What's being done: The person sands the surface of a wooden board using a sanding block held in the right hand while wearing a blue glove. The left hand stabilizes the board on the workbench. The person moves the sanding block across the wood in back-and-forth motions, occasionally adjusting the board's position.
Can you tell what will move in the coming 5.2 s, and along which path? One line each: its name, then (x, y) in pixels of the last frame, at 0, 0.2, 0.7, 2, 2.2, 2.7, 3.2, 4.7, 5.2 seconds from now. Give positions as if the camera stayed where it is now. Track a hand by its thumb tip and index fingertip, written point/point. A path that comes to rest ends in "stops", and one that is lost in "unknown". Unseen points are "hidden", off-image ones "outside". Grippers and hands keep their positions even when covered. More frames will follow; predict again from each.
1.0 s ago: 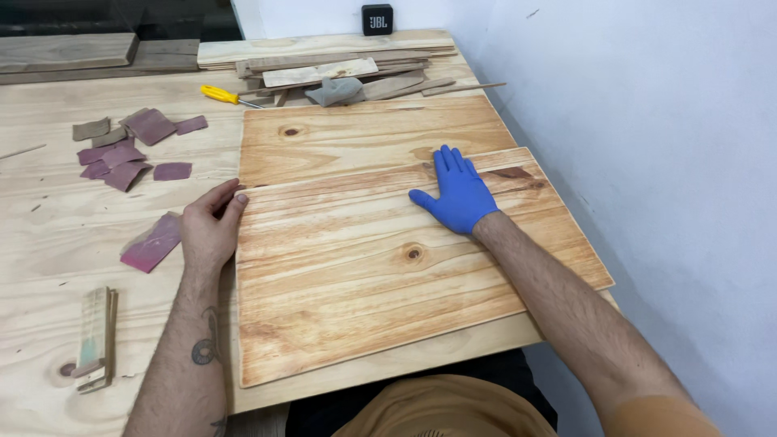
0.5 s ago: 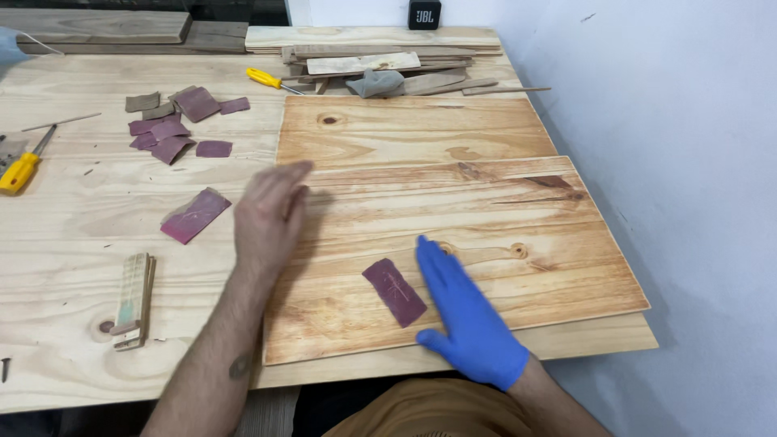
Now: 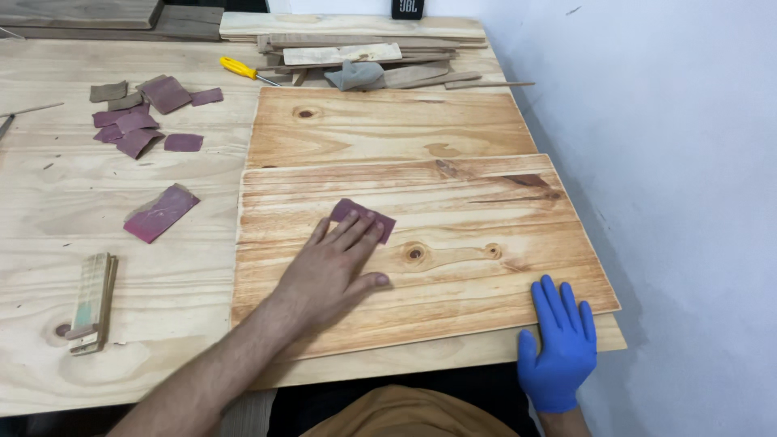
purple sandpaper piece: (363, 221) (463, 271) (448, 258) (321, 269) (350, 314) (250, 313) (292, 276) (383, 222) (416, 252)
left hand: (403, 291)/(392, 229) (465, 336)/(473, 270) (460, 316)/(461, 261) (377, 298)/(335, 273) (401, 364)/(378, 324) (286, 337)/(283, 312) (340, 301)/(304, 279) (438, 252)/(371, 213) (474, 294)/(404, 236)
right hand: (521, 330)/(536, 283) (531, 324)/(537, 284) (534, 324)/(534, 285) (547, 326)/(541, 289) stops

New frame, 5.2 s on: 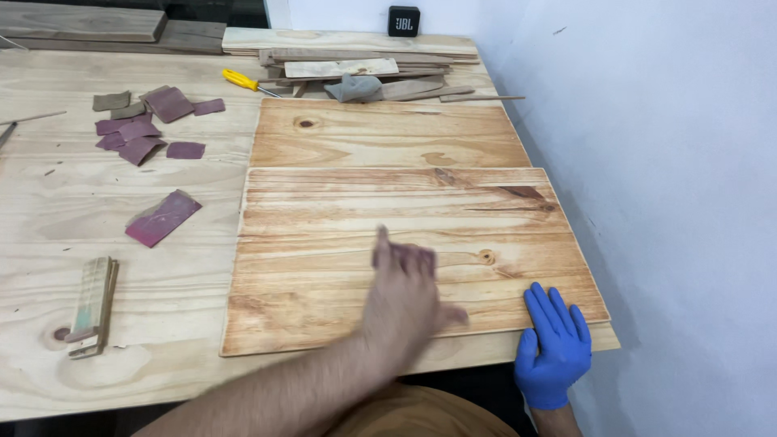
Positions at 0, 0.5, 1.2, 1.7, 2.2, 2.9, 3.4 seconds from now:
purple sandpaper piece: (404, 260) (439, 273) (449, 268) (454, 280) (446, 183) (503, 177) (456, 280)
left hand: (460, 301)/(393, 245) (465, 315)/(423, 257) (489, 326)/(467, 271) (464, 311)/(445, 306) (331, 198)/(328, 187) (340, 213)/(333, 183) (336, 211)/(332, 181)
right hand: (535, 328)/(528, 292) (535, 329)/(527, 294) (532, 328)/(528, 292) (529, 321)/(531, 289) (419, 225)/(435, 182) (466, 205)/(487, 170) (424, 357)/(438, 266)

